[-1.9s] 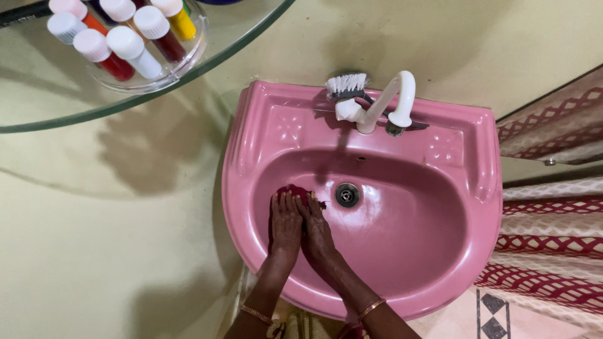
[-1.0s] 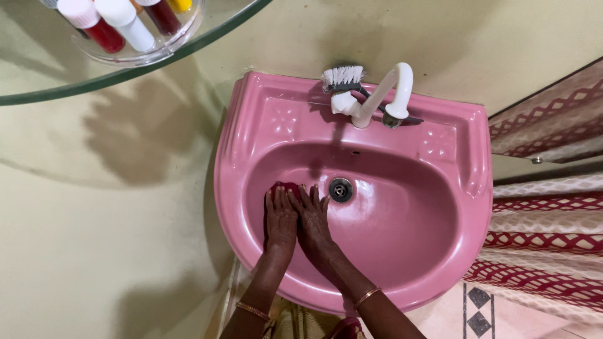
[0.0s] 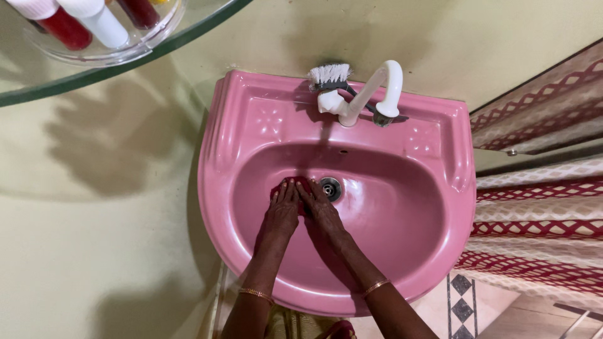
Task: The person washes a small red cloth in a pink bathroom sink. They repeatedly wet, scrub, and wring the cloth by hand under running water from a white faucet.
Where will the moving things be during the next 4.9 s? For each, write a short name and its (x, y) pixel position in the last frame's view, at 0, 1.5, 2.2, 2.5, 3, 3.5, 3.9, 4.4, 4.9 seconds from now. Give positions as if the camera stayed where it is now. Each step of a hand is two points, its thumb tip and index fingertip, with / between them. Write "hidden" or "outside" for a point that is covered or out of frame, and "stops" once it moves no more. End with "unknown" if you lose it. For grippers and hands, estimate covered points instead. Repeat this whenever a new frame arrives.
small dark red cloth: (298, 189) (323, 214) (360, 195) (366, 190) (375, 191) (382, 193) (381, 225) (372, 234) (340, 227)
left hand: (288, 212)/(295, 185) (331, 242)/(316, 217) (366, 223)/(353, 199) (370, 216)/(358, 194) (382, 215)/(368, 196) (377, 226)/(380, 201) (369, 243)/(371, 222) (365, 251)/(357, 241) (337, 246)/(331, 230)
right hand: (307, 212)/(297, 184) (333, 242)/(323, 216) (373, 213)/(362, 195) (382, 211)/(368, 192) (386, 206)/(372, 189) (388, 202)/(376, 190) (384, 244)/(381, 222) (375, 251)/(372, 240) (346, 248)/(340, 236)

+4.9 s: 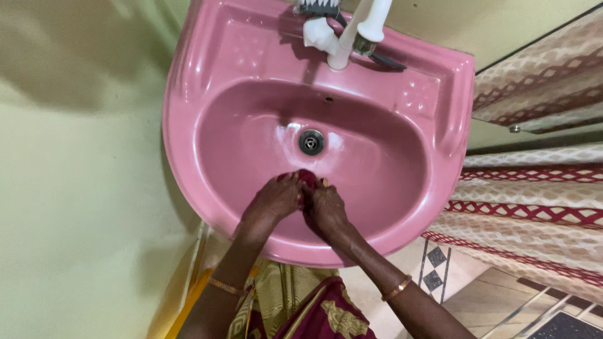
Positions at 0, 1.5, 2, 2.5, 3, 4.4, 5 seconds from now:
small dark red cloth: (306, 185) (264, 151) (251, 136) (252, 145) (241, 141) (251, 137) (312, 142)
left hand: (300, 203)/(299, 187) (259, 199)/(246, 152) (239, 189)/(228, 164) (248, 192)/(231, 169) (221, 170)/(226, 137) (271, 182)/(250, 154) (282, 191)/(252, 153)
right hand: (307, 205)/(304, 193) (267, 165)/(255, 142) (248, 144)/(258, 124) (264, 152)/(252, 136) (243, 158)/(231, 138) (259, 146)/(246, 137) (312, 153)/(304, 134)

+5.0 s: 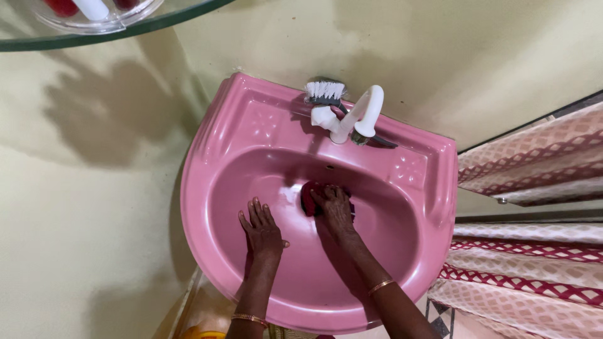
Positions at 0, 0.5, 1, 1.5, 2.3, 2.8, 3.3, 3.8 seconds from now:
small dark red cloth: (320, 200) (331, 233) (335, 233) (333, 235) (349, 223) (335, 223) (351, 218) (351, 229)
left hand: (288, 244)/(263, 205) (288, 245)/(262, 207) (311, 255)/(282, 219) (309, 256)/(279, 221) (312, 255)/(283, 220) stops
right hand: (320, 210)/(313, 192) (333, 248)/(328, 232) (320, 253)/(331, 215) (339, 247)/(340, 231) (342, 235)/(341, 215) (341, 228)/(342, 208) (337, 229)/(336, 213) (341, 244)/(335, 222)

